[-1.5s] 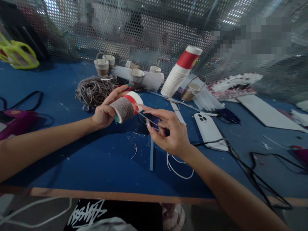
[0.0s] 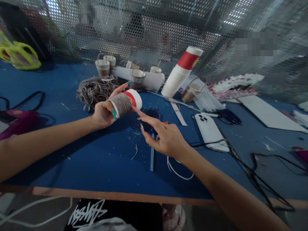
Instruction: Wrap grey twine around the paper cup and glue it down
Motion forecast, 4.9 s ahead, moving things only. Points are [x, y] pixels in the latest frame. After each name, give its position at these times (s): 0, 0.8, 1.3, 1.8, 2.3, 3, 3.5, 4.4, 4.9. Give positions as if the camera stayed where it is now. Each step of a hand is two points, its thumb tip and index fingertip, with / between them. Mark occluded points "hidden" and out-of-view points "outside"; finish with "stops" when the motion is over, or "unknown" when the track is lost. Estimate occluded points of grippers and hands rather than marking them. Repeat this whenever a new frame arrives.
red and white paper cup wrapped in twine: [125, 104] [127, 106] [125, 103] [125, 103] [132, 109] [137, 116] [138, 116] stops
grey twine strand: [137, 116] [137, 117] [140, 119] [142, 121] [144, 123] [146, 128] [155, 128] [156, 132] [156, 131]
left hand: [114, 109]/[126, 84] [115, 110]/[131, 86] [114, 107]/[130, 86] [112, 106]/[129, 88] [122, 117]/[132, 86] [134, 130]/[133, 100] [137, 135]/[135, 100] [138, 138]/[128, 96] [137, 138]/[130, 95]
right hand: [145, 130]/[139, 119] [145, 132]/[141, 126] [143, 134]/[140, 128] [144, 134]/[140, 128] [138, 134]/[154, 104] [140, 137]/[153, 116] [141, 133]/[157, 101] [143, 131]/[148, 126] [142, 133]/[150, 122]

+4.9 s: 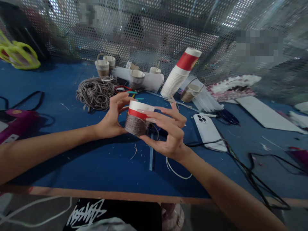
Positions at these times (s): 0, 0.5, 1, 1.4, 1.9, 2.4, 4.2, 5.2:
red and white paper cup wrapped in twine: [139, 118] [139, 118] [138, 116] [135, 109] [130, 103] [131, 106] [138, 116] [137, 117]
blue hot glue gun: [156, 130] [156, 130] [156, 130] [156, 130] [159, 126] [163, 123] [170, 119] [167, 121]
grey twine strand: [155, 131] [155, 131] [145, 123] [137, 117] [138, 122] [138, 125] [142, 126] [140, 128]
left hand: [136, 138]/[129, 96] [137, 135]/[130, 96] [137, 131]/[134, 96] [136, 128]/[129, 94] [135, 120]/[122, 89] [130, 127]/[124, 91] [139, 132]/[141, 98] [138, 131]/[142, 103]
right hand: [141, 133]/[149, 122] [141, 131]/[147, 123] [141, 136]/[144, 135] [148, 140]/[141, 135] [163, 128]/[162, 128] [169, 129]/[166, 120] [158, 123]/[161, 129] [158, 126]/[164, 133]

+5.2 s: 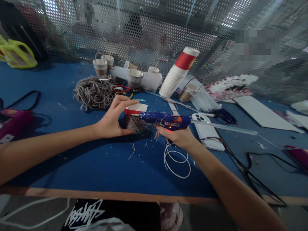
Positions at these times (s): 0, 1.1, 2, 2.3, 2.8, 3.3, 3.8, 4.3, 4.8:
red and white paper cup wrapped in twine: [135, 117] [136, 115] [135, 114] [134, 113] [135, 112] [135, 111] [134, 109] [133, 108] [132, 107]
blue hot glue gun: [165, 121] [167, 120] [171, 119] [172, 119] [174, 118] [176, 117] [177, 117] [179, 116] [180, 115]
left hand: [136, 130]/[139, 102] [135, 131]/[136, 100] [133, 127]/[131, 102] [132, 127]/[130, 102] [133, 128]/[128, 100] [133, 125]/[128, 99] [132, 126]/[126, 98] [131, 127]/[125, 96] [131, 127]/[124, 95]
right hand: [156, 126]/[162, 133] [157, 126]/[162, 130] [160, 126]/[166, 132] [160, 126]/[166, 132] [161, 125]/[167, 132] [163, 125]/[172, 136] [164, 124]/[174, 137] [166, 124]/[175, 136] [166, 122]/[175, 135]

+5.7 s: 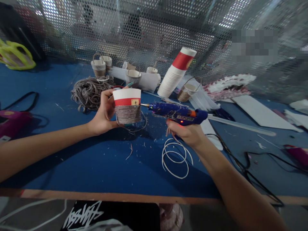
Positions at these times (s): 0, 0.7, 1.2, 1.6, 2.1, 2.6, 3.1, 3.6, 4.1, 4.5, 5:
red and white paper cup wrapped in twine: [128, 106] [130, 106] [129, 112] [129, 111] [130, 111] [134, 120] [134, 129] [134, 130] [134, 126] stops
blue hot glue gun: [178, 114] [164, 115] [156, 113] stops
grey twine strand: [132, 131] [131, 131] [137, 120] [139, 120] [142, 119] [144, 119] [144, 127] [144, 127] [145, 124] stops
left hand: [127, 127]/[119, 94] [128, 125]/[121, 91] [132, 128]/[125, 87] [133, 127]/[122, 87] [133, 127]/[124, 89] [130, 134]/[132, 96] [126, 143]/[137, 96] [125, 144]/[139, 98] [124, 139]/[136, 96] [124, 136]/[136, 96] [122, 133]/[136, 96]
right hand: [166, 122]/[172, 132] [155, 122]/[166, 116] [142, 132]/[156, 118] [142, 127]/[159, 117] [155, 121]/[160, 121] [148, 123]/[158, 129] [153, 128]/[161, 140] [152, 129]/[163, 141] [154, 129]/[162, 140] stops

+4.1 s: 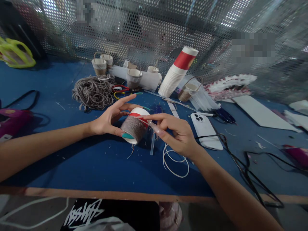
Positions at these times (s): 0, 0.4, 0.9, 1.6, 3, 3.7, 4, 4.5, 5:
red and white paper cup wrapped in twine: [135, 125] [135, 124] [135, 125] [134, 124] [130, 116] [129, 113] [128, 111] [128, 109] [129, 114]
grey twine strand: [147, 123] [147, 123] [148, 124] [150, 124] [150, 124] [148, 125] [149, 128] [146, 127] [143, 131]
left hand: [126, 138]/[138, 95] [125, 135]/[138, 95] [124, 133]/[137, 96] [122, 129]/[137, 96] [115, 117]/[133, 94] [115, 111]/[132, 94] [114, 108]/[131, 94] [113, 103]/[131, 91] [113, 112]/[134, 95]
right hand: [156, 128]/[164, 139] [156, 128]/[162, 138] [157, 129]/[164, 139] [158, 130]/[165, 141] [157, 130]/[159, 138] [151, 133]/[154, 138] [152, 137]/[156, 139] [155, 138]/[153, 142] [151, 144]/[155, 138]

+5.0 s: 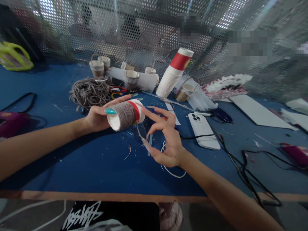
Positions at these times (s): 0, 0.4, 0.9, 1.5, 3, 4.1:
red and white paper cup wrapped in twine: [126, 115] [124, 112] [123, 107] [124, 107] [123, 102] [127, 103]
grey twine strand: [139, 132] [142, 130] [142, 129] [142, 123] [132, 134] [129, 128]
left hand: [110, 113]/[130, 96] [108, 109]/[128, 94] [107, 103]/[126, 91] [108, 103]/[123, 98] [109, 94]/[122, 93] [113, 98]/[127, 97]
right hand: [147, 144]/[151, 138] [149, 142]/[151, 140] [148, 143]/[151, 141] [147, 142]/[152, 129] [147, 143]/[151, 128] [139, 145]/[144, 139]

